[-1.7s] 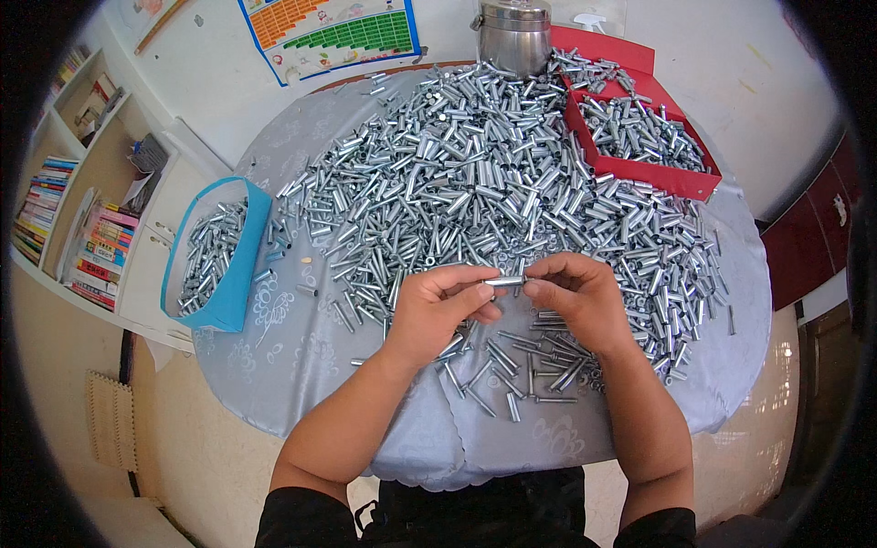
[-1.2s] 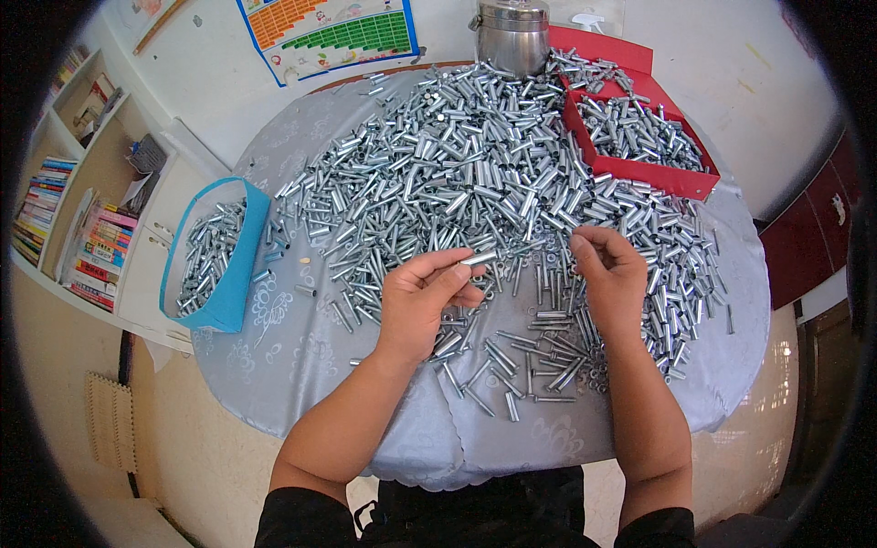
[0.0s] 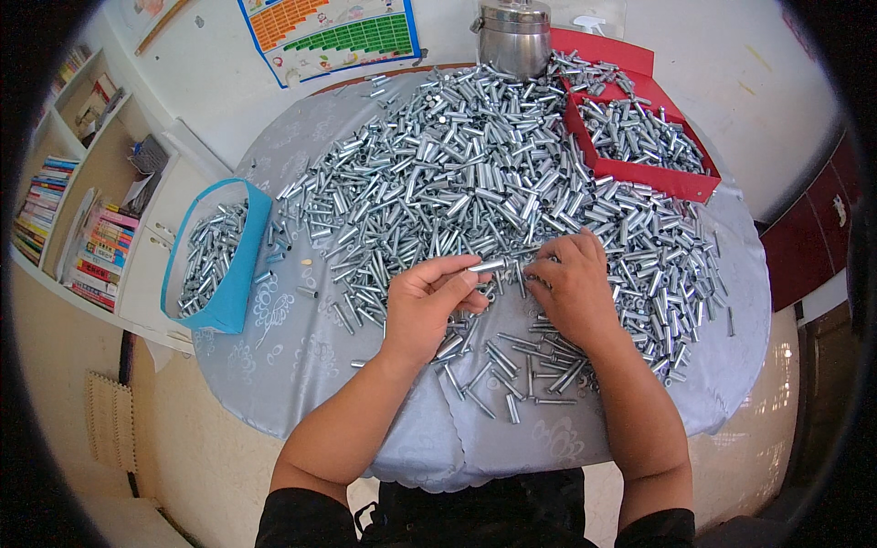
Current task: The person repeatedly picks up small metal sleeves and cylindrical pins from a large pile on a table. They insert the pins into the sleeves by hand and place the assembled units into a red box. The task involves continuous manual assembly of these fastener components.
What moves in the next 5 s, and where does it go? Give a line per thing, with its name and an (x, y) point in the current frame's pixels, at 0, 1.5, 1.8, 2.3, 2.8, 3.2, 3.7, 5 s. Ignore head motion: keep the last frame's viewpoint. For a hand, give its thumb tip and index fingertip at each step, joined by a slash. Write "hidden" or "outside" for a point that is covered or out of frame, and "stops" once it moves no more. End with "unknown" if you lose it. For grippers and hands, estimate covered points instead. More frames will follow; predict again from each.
metal sleeve bolt assembly: (486, 266) (505, 280) (504, 280) (504, 283) (504, 280) (503, 282) (506, 284) hidden
left hand: (470, 275)/(476, 260) (483, 290)/(492, 273) unknown
right hand: (538, 282)/(536, 268) (535, 281)/(532, 283) (533, 289)/(531, 288) (533, 283)/(531, 288) (528, 288)/(528, 283) (526, 291)/(526, 282) (530, 289)/(525, 283) (624, 224)/(607, 231)

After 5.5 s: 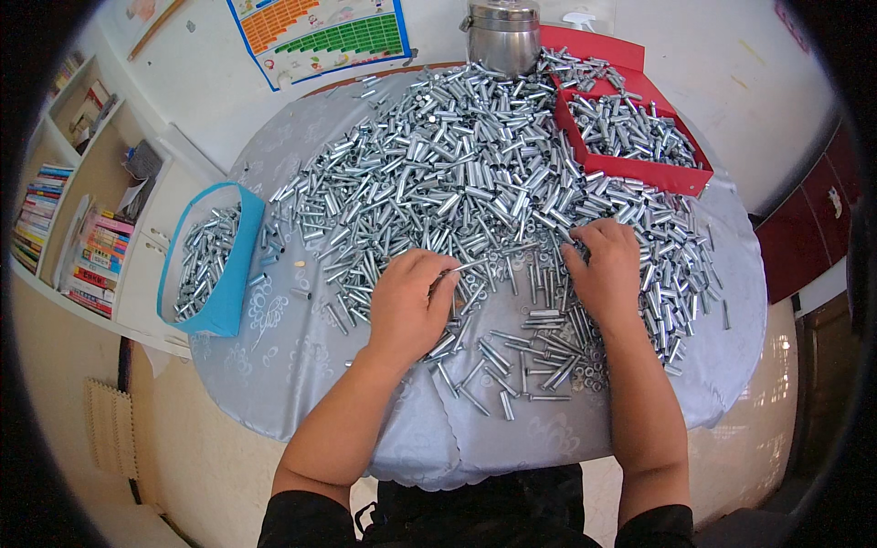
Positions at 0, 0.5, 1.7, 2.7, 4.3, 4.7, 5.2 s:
threaded metal pin: (462, 267) (484, 272) (485, 276) hidden (490, 279) (484, 274) (485, 274)
metal sleeve: (566, 236) (555, 236) (493, 276) hidden (493, 279) stops
left hand: (452, 277)/(453, 268) (463, 280)/(468, 270) (476, 288)/(478, 268) unknown
right hand: (577, 246)/(581, 235) (569, 251)/(571, 241) (529, 281)/(529, 267) (542, 285)/(533, 276) (517, 291)/(516, 273) (533, 298)/(533, 288) (541, 307)/(536, 301)

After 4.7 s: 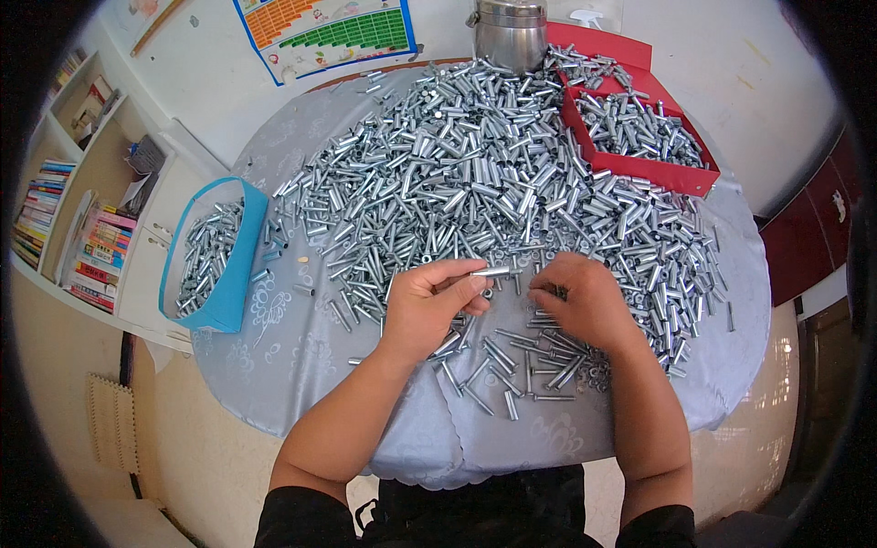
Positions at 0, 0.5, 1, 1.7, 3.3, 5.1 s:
threaded metal pin: (489, 271) (490, 272) (491, 271) (492, 274) (477, 257) (492, 268)
metal sleeve: (492, 271) (493, 272) (494, 271) (495, 274) (479, 257) (493, 268)
left hand: (478, 281)/(484, 265) (478, 281)/(484, 265) (479, 281)/(485, 265) (480, 282)/(485, 265) (464, 269)/(467, 252) (476, 279)/(481, 263)
right hand: (539, 296)/(539, 287) (546, 306)/(542, 300) (542, 309)/(534, 306) (528, 285)/(531, 274) (570, 260)/(566, 249) (526, 277)/(526, 262)

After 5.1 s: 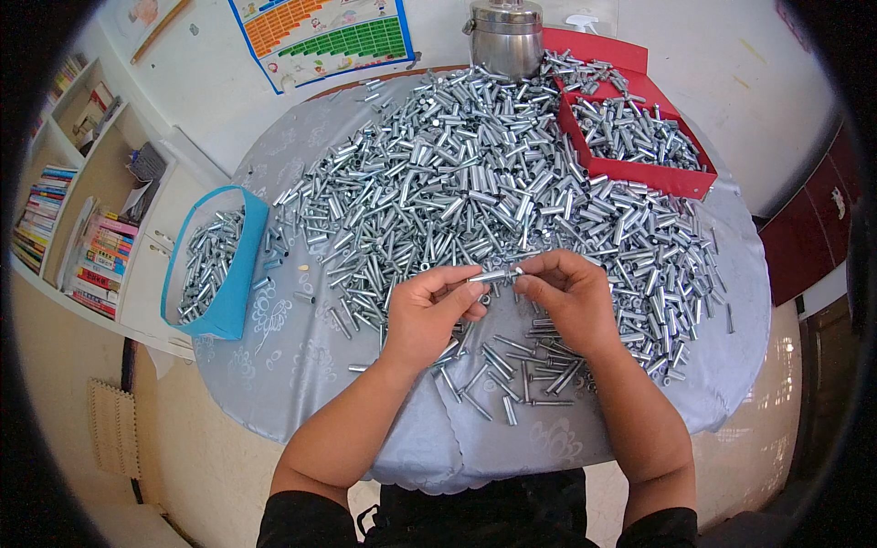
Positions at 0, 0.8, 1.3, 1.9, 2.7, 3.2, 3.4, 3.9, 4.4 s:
threaded metal pin: (489, 275) (501, 290) (499, 286) (498, 285) (497, 284) (495, 286) (498, 286) (516, 316) hidden
metal sleeve: (491, 275) (502, 290) (500, 286) (499, 285) (498, 284) (495, 286) (498, 286) (516, 316) hidden
left hand: (474, 286)/(478, 270) (484, 300)/(491, 283) (481, 295)/(488, 278) unknown
right hand: (523, 283)/(523, 269) (529, 282)/(532, 301) (526, 285)/(526, 286) (525, 293)/(525, 290) (524, 296)/(522, 283) (520, 298)/(515, 287) (521, 296)/(516, 285) (542, 300)/(537, 300) (613, 223)/(596, 217)

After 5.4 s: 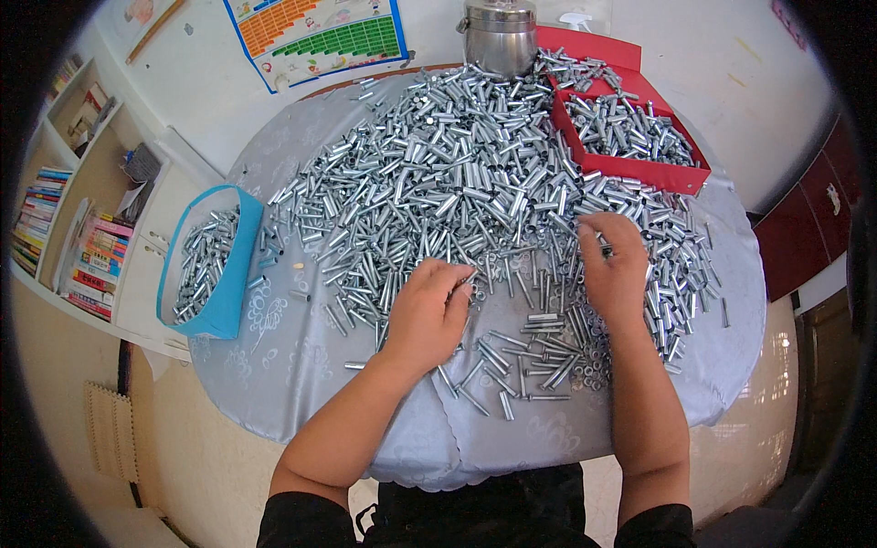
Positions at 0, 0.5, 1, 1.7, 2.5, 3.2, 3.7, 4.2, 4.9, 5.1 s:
threaded metal pin: (466, 279) (459, 272) (482, 284) (473, 271) (469, 263) (471, 264) (472, 264) (474, 265) (484, 272) (485, 272)
metal sleeve: hidden (558, 225) (563, 239) (505, 273) (472, 263) (474, 264) (475, 264) (477, 265) (487, 272) (488, 272)
left hand: (465, 290)/(467, 275) (463, 285)/(463, 262) (459, 273)/(467, 258) (453, 266)/(458, 260) (459, 274)/(461, 258) unknown
right hand: (587, 231)/(584, 222) (566, 240)/(563, 222) (572, 236)/(563, 223) (525, 280)/(523, 267) (551, 251)/(551, 249) (514, 286)/(514, 267) (518, 282)/(521, 269) (522, 269)/(521, 259) (521, 268)/(517, 270) (521, 270)/(518, 267)

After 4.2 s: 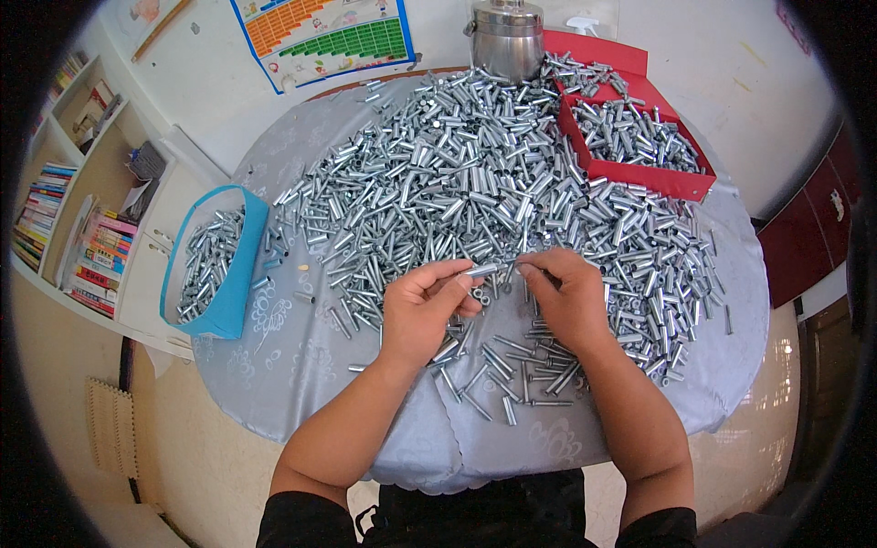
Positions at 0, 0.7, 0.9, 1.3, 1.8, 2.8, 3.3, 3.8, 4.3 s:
threaded metal pin: (480, 270) (489, 278) (491, 277) (492, 278) (486, 273) (492, 279) (494, 281) (457, 253) (471, 263)
metal sleeve: (482, 270) (492, 278) (494, 277) (495, 278) (489, 273) (495, 278) (496, 280) (460, 252) (474, 263)
left hand: (465, 279)/(469, 264) (474, 285)/(481, 271) (474, 285)/(481, 271) (474, 286)/(483, 271) (467, 280)/(476, 267) (476, 287)/(483, 272) (478, 288)/(487, 275) (442, 265)/(448, 251) (457, 274)/(463, 259)
right hand: (527, 275)/(526, 265) (526, 274)/(522, 275) (527, 275)/(523, 273) (525, 278)/(521, 270) (520, 294)/(516, 282) (524, 283)/(526, 273) (524, 282)/(523, 273) (514, 303)/(504, 290) (514, 321)/(511, 307)

